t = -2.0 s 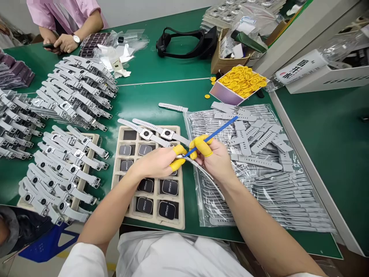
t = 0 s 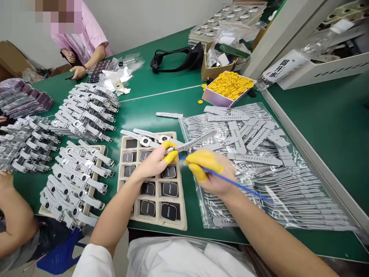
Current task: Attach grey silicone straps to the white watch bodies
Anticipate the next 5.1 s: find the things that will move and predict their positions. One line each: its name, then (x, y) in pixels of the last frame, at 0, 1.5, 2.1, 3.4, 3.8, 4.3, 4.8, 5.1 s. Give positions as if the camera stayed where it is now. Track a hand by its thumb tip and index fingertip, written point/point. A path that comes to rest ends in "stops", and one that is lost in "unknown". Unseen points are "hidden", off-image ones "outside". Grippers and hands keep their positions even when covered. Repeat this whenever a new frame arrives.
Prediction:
blue plastic pry tool: (226, 179) (200, 169) (205, 167) (201, 163) (200, 164) (198, 167) (192, 169) (193, 168)
grey silicone strap: (196, 141) (195, 153) (207, 149) (204, 152) (202, 153) (199, 155) (192, 160) (192, 158)
left hand: (177, 151)/(177, 152) (171, 153)/(176, 139) (172, 152)/(177, 141) (172, 156)/(180, 146) (172, 157)/(179, 144) (172, 158)/(179, 143) (169, 158)/(178, 144) (168, 160)/(178, 152)
right hand: (190, 166)/(188, 164) (181, 152)/(179, 150) (183, 146)/(183, 146) (183, 149)/(184, 148) (182, 150)/(182, 149) (180, 151)/(179, 150) (178, 155)/(175, 152) (177, 155)/(173, 152)

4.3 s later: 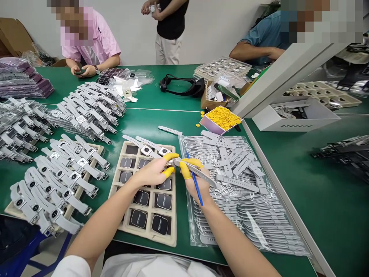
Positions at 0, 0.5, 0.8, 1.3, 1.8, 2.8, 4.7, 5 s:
blue plastic pry tool: (195, 182) (191, 183) (192, 182) (196, 175) (219, 203) (196, 177) (197, 162) (196, 163)
grey silicone strap: (198, 171) (191, 175) (191, 173) (194, 162) (189, 154) (193, 157) (201, 166) (198, 167)
left hand: (172, 169)/(180, 157) (169, 170)/(179, 158) (167, 171)/(177, 165) (170, 170)/(173, 168) (170, 167)/(171, 165) (173, 170)/(175, 168) (168, 169)/(168, 169) (165, 166)/(166, 164)
right hand: (181, 165)/(180, 163) (179, 168)/(177, 164) (178, 168)/(176, 164) (178, 164)/(184, 155) (197, 179)/(191, 169) (177, 169)/(174, 165) (180, 164)/(185, 171) (182, 161)/(181, 160)

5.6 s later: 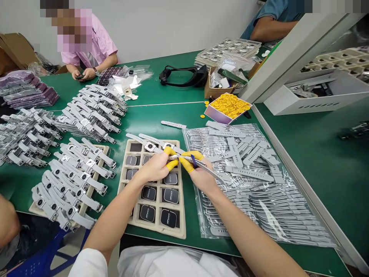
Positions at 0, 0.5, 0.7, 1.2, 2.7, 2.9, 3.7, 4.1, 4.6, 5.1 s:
blue plastic pry tool: (194, 162) (190, 159) (190, 159) (191, 159) (208, 166) (204, 165) (200, 168) (199, 170) (203, 173) (205, 166)
grey silicone strap: (204, 167) (203, 166) (203, 166) (204, 166) (193, 139) (196, 141) (198, 143) (199, 143) (199, 144) (201, 149)
left hand: (176, 162)/(175, 160) (175, 162)/(180, 153) (166, 162)/(174, 152) (170, 160)/(179, 150) (174, 155)/(175, 150) (174, 156)/(177, 151) (175, 157)/(177, 153) (175, 157)/(177, 152) (173, 157)/(175, 152) (174, 158)/(178, 154)
right hand: (180, 159)/(180, 157) (181, 158)/(180, 157) (181, 158)/(179, 157) (181, 158)/(180, 157) (194, 161)/(191, 158) (190, 161)/(187, 157) (187, 163)/(184, 162) (186, 164)/(183, 162) (189, 166)/(185, 164) (192, 161)/(189, 160)

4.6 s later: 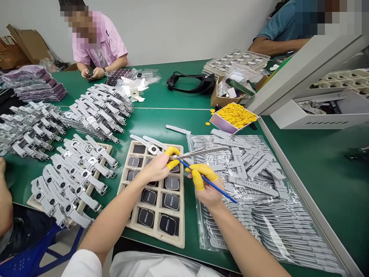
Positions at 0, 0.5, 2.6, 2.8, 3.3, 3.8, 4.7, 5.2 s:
blue plastic pry tool: (208, 181) (209, 174) (203, 169) (204, 170) (202, 175) stops
grey silicone strap: (204, 151) (206, 156) (214, 169) (214, 170) (213, 176) stops
white watch body: (174, 158) (174, 159) (178, 164) stops
left hand: (176, 162)/(179, 157) (177, 163)/(181, 159) (182, 170)/(184, 166) (182, 169)/(184, 166) (182, 168)/(186, 164) (180, 166)/(182, 164) stops
right hand: (193, 173)/(189, 170) (196, 168)/(193, 166) (188, 165)/(188, 166) (189, 164)/(189, 165) (189, 167)/(189, 166) stops

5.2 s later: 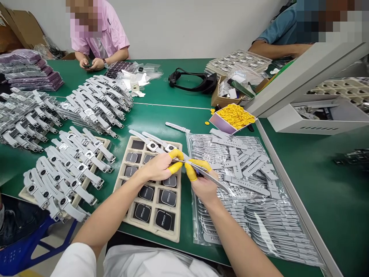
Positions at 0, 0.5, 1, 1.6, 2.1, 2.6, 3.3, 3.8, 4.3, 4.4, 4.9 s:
blue plastic pry tool: (199, 173) (200, 173) (235, 171) (206, 198) (206, 192) (207, 191) (211, 188) stops
grey silicone strap: (210, 176) (210, 176) (205, 164) (211, 173) stops
right hand: (186, 166)/(187, 164) (186, 166)/(187, 164) (222, 165)/(225, 155) (190, 185)/(188, 181) (190, 179)/(188, 177) (191, 178)/(187, 177) (192, 179)/(192, 176) unknown

